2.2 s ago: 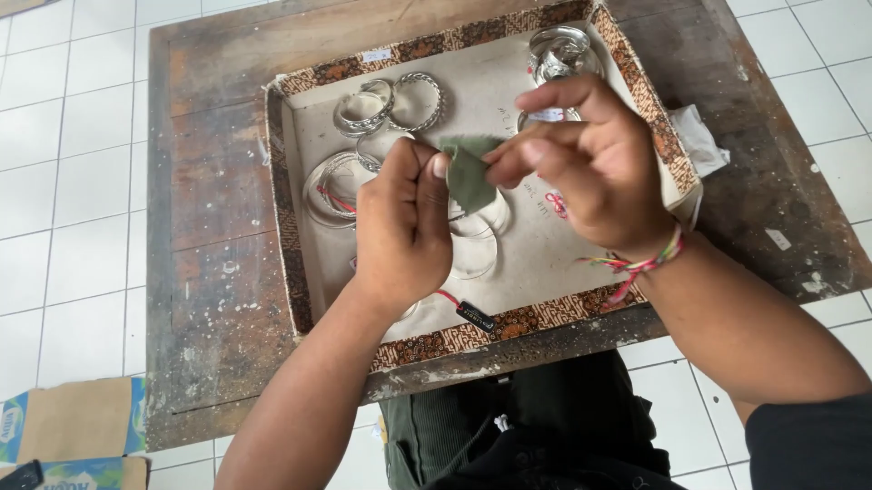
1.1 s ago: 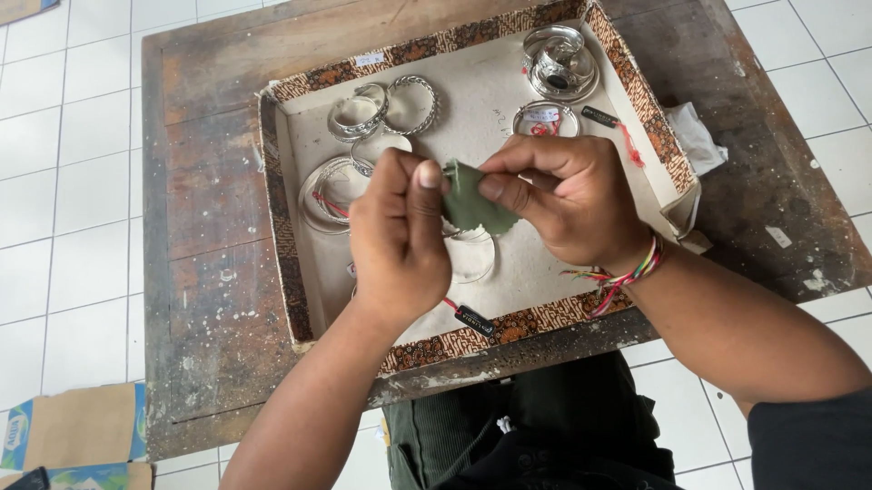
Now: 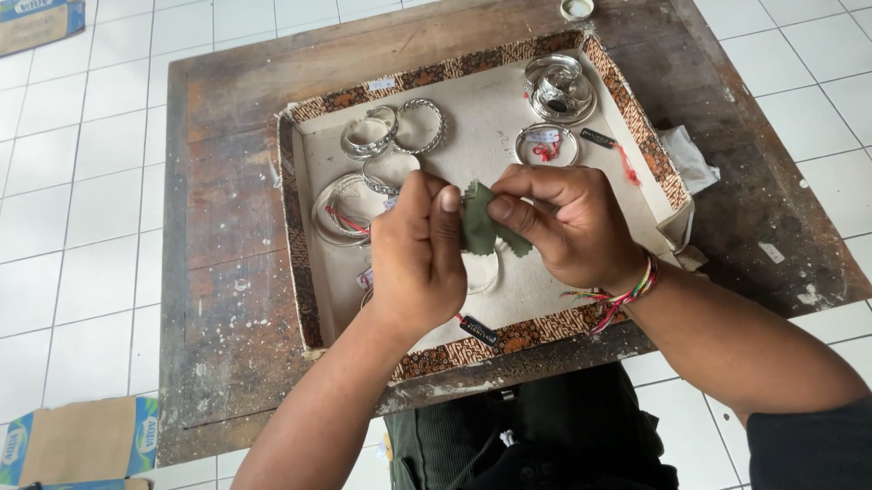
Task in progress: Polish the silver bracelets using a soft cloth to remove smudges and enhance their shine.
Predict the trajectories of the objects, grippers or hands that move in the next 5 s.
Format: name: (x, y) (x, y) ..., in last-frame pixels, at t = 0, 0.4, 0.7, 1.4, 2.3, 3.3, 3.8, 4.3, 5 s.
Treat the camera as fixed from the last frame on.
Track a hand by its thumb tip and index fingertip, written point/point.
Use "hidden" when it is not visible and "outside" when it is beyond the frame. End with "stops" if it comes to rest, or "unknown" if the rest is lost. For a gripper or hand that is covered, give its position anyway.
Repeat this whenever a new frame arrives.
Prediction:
green polishing cloth: (485, 220) (480, 239) (475, 238) (461, 251) (488, 236) (463, 247) (447, 251) (451, 248) (472, 234)
thin silver bangle with red string: hidden (451, 215) (440, 220) (439, 215) (464, 228) (434, 215) (425, 206) (430, 211) (441, 209)
left hand: (440, 191)/(454, 214) (425, 189)/(448, 220) (418, 187)/(440, 217) (400, 171)/(417, 209) (455, 191)/(457, 223) (392, 160)/(415, 198) (370, 150)/(393, 186) (377, 164)/(396, 201) (400, 161)/(413, 194)
right hand: (492, 201)/(480, 211) (492, 197)/(478, 227) (492, 207)/(487, 243) (489, 231)/(469, 253) (497, 204)/(480, 235) (488, 223)/(467, 248) (472, 241)/(449, 261) (478, 245)/(455, 196) (499, 222)/(465, 206)

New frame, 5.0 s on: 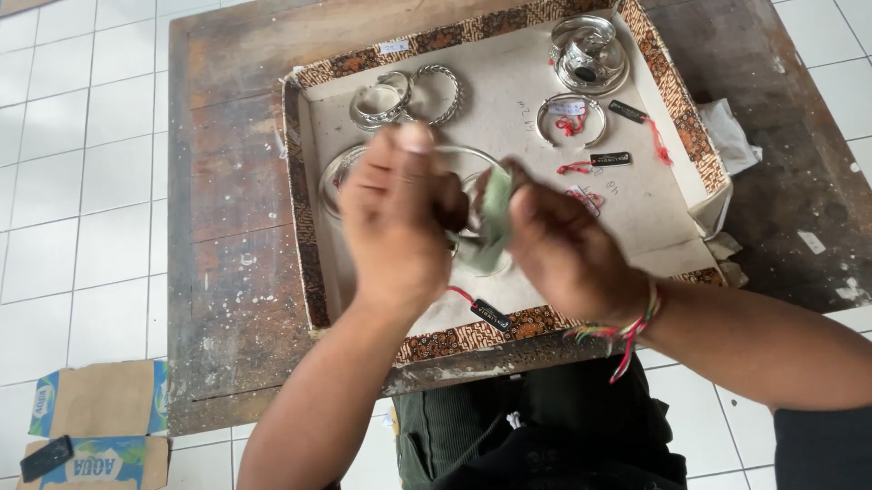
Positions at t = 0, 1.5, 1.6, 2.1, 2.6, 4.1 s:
green polishing cloth: (492, 218) (520, 252) (507, 235) (459, 252) (488, 243) (507, 221)
thin silver bangle with red string: (461, 191) hidden hidden (442, 199) (468, 191) (486, 190)
left hand: (417, 136)/(431, 173) (499, 193)/(477, 216) (483, 176)/(464, 201) (391, 146)/(408, 200) (431, 150)/(453, 191) (463, 154)/(451, 210)
right hand: (522, 206)/(485, 187) (519, 204)/(484, 193) (518, 201)/(492, 171) (477, 241)/(488, 268) (507, 221)/(504, 252) (519, 185)/(492, 190)

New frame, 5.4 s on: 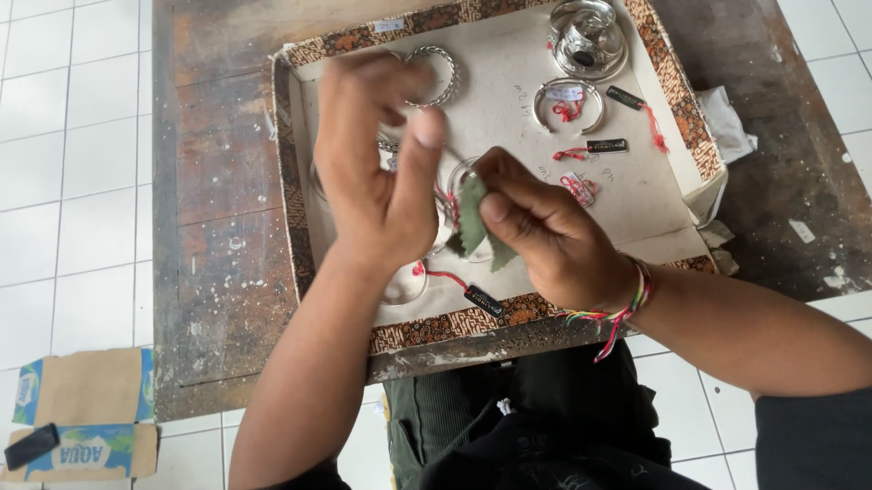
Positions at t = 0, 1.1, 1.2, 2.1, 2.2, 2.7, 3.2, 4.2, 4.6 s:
left hand: (429, 119)/(433, 93) (407, 90)/(417, 168) (450, 109)/(427, 187) (434, 108)/(410, 136) (411, 86)/(403, 132) (477, 99)/(424, 127) (430, 138)/(387, 129) (461, 113)/(445, 108) (433, 86)/(407, 116)
right hand: (491, 205)/(477, 230) (476, 203)/(469, 228) (502, 180)/(491, 208) (481, 210)/(477, 234) (478, 214)/(465, 229) (502, 193)/(502, 230) (485, 208)/(487, 236) (497, 186)/(485, 203) (481, 208)/(483, 229)

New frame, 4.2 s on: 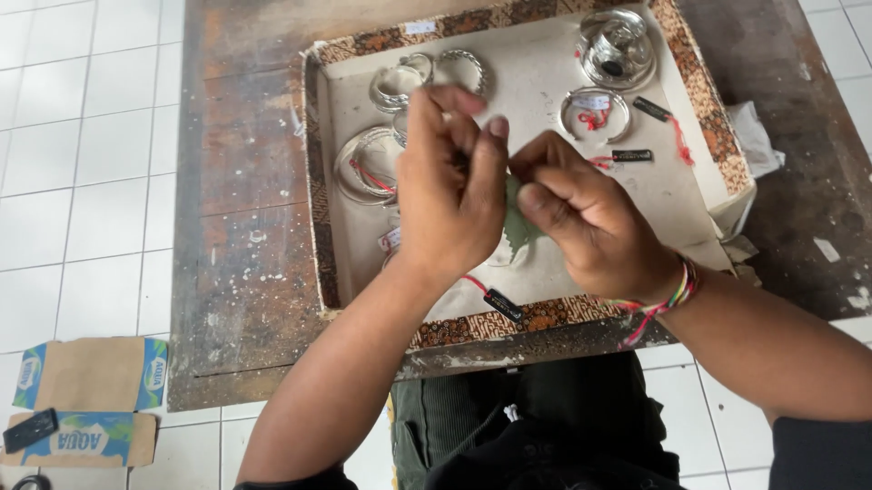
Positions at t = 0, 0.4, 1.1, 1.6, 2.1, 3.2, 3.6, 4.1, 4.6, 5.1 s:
green polishing cloth: (518, 218) (491, 233) (486, 246) (481, 243) (492, 243) (487, 207) (485, 208) (514, 188) (508, 172) (537, 198)
thin silver bangle with red string: (474, 192) (474, 195) (455, 209) (458, 204) hidden (464, 178) (455, 172) (490, 143) (494, 151) (533, 146)
left hand: (492, 122)/(477, 117) (472, 96)/(442, 124) (449, 134)/(407, 161) (459, 154)/(419, 167) (468, 165)/(440, 174) (450, 97)/(419, 110) (429, 115)/(395, 132) (441, 93)/(449, 72) (547, 178)/(514, 207) (533, 175)/(544, 190)
right hand: (527, 197)/(511, 213) (513, 219)/(509, 239) (505, 248)/(500, 247) (506, 248)/(497, 248) (505, 228)/(511, 238) (509, 194)/(482, 211) (508, 215)/(490, 171) (534, 178)/(494, 197) (519, 185)/(544, 175) (560, 130)/(541, 92)

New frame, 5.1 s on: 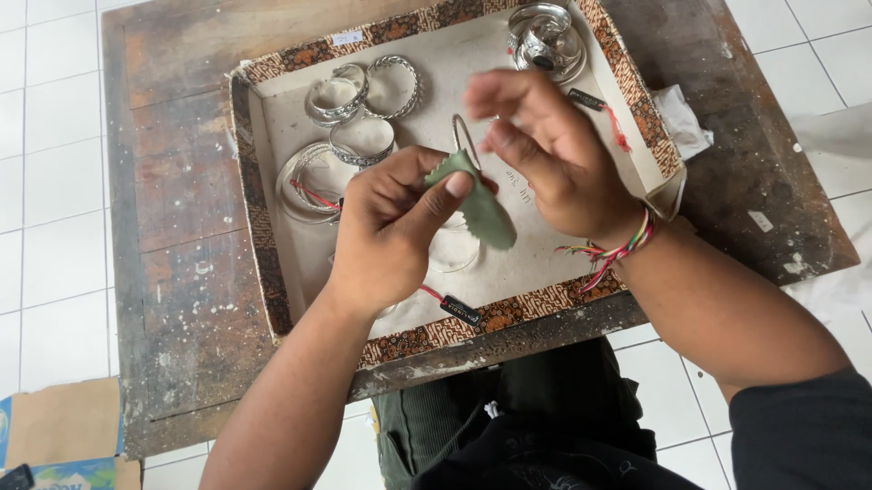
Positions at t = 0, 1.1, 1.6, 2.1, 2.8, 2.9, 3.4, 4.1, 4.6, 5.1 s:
green polishing cloth: (477, 201) (439, 204) (430, 233) (429, 220) (452, 239) (447, 231) (426, 221) (460, 188) (457, 195) (470, 198)
thin silver bangle with red string: (466, 150) (473, 172) (473, 193) (463, 193) (476, 200) (475, 200) (462, 197) (480, 180) (490, 169) (490, 209)
left hand: (469, 179)/(484, 192) (460, 159)/(460, 199) (455, 168)/(465, 219) (445, 156)/(455, 206) (468, 176)/(459, 228) (465, 170)/(460, 224) (452, 156)/(458, 211) (480, 177)/(461, 146) (449, 165)/(464, 202) (465, 157)/(474, 205)
right hand: (494, 130)/(474, 93) (472, 167)/(468, 154) (477, 165)/(475, 154) (480, 160)/(468, 152) (473, 192)/(476, 193) (472, 190)/(469, 178) (478, 176)/(471, 169) (491, 156)/(492, 155) (515, 135)/(512, 131) (477, 177)/(485, 190)

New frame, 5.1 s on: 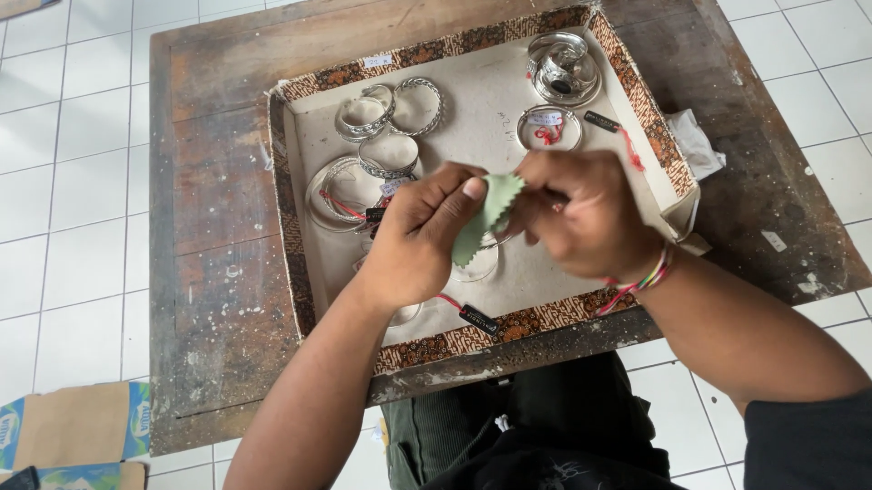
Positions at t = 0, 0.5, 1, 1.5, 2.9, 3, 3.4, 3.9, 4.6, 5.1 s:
green polishing cloth: (488, 214) (485, 204) (462, 153) (435, 137) (524, 137) (520, 136) (508, 177) (524, 212) (501, 242) (452, 209)
thin silver bangle with red string: (507, 225) (494, 228) (571, 80) (510, 116) (501, 97) stops
wide patterned silver cuff: (388, 154) (388, 154) hidden hidden (445, 134) (490, 145) (472, 145) (494, 170) (521, 213) (489, 175)
left hand: (484, 175)/(491, 220) (480, 181)/(447, 223) (442, 158)/(432, 185) (424, 143)/(420, 155) (437, 162)/(448, 164) (481, 179)/(490, 174) (489, 187)/(477, 184) (497, 216)/(485, 202) (515, 252)/(509, 251) (489, 201)/(447, 228)
right hand: (494, 194)/(501, 207) (495, 202)/(501, 209) (562, 87)/(573, 49) (504, 157)/(495, 144) (537, 121)/(541, 100) (540, 139)/(530, 112) (531, 175)/(520, 143) (537, 160)/(514, 199) (516, 231)/(515, 215) (465, 222)/(475, 141)

